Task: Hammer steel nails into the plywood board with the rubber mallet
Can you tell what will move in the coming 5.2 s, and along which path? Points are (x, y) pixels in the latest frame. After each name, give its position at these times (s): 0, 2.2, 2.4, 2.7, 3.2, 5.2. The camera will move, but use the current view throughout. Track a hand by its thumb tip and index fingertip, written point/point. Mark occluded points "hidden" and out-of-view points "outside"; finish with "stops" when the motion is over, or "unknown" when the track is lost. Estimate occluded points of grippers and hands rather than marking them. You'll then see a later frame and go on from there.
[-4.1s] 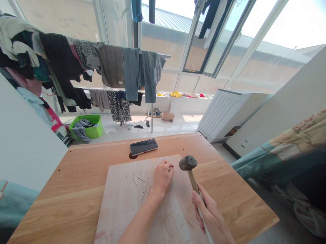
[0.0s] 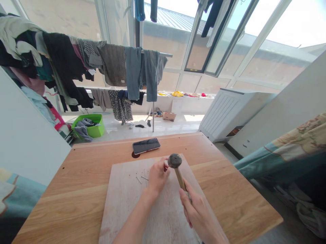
rubber mallet: (183, 186) hidden hidden hidden (180, 188) (180, 195)
left hand: (166, 170)/(171, 163) (159, 169)/(162, 173) (161, 170)/(165, 172) (160, 170)/(165, 167) (161, 170)/(165, 165) (153, 171)/(157, 167)

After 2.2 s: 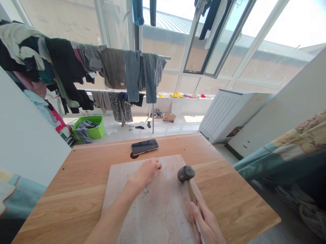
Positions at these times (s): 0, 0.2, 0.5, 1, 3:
rubber mallet: hidden hidden hidden (177, 188) (178, 195)
left hand: (157, 169)/(160, 174) (159, 170)/(163, 172) (159, 171)/(163, 167) (159, 170)/(163, 165) (151, 171)/(155, 167)

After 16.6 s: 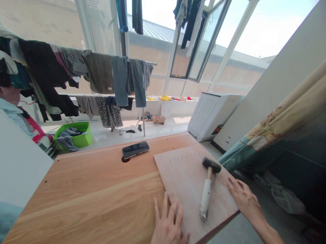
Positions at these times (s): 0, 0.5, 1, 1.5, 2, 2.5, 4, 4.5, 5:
plywood board: (194, 186) (179, 190) (144, 201) (142, 202) (142, 202) (142, 202) (88, 236) (138, 220) (147, 230)
left hand: (183, 229)/(183, 206) (160, 227)/(158, 215) unknown
right hand: (231, 184)/(229, 178) (220, 195)/(218, 186) (180, 176)/(176, 173) (157, 164)/(152, 165) (149, 168)/(149, 173) (141, 170)/(139, 175) (148, 219)/(145, 203) (185, 203)/(182, 193) (193, 221)/(191, 204)

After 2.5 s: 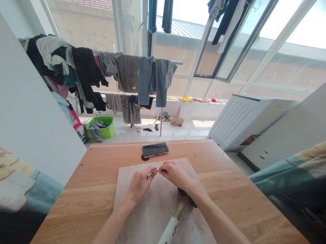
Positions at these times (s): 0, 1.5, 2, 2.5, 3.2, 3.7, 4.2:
rubber mallet: (178, 214) (178, 214) (178, 214) (178, 214) outside (214, 243) (214, 239)
plywood board: (160, 205) (110, 221) (154, 221) (163, 235) (161, 231) stops
left hand: (156, 172)/(160, 170) (44, 242)/(43, 228) outside/(102, 227) outside/(111, 231) outside/(102, 232) (167, 213)/(165, 193) (177, 222)/(179, 217)
right hand: (160, 172)/(158, 176) (164, 224)/(161, 206) (208, 219)/(203, 207) outside/(216, 223) outside outside/(208, 221) (207, 238)/(204, 219)

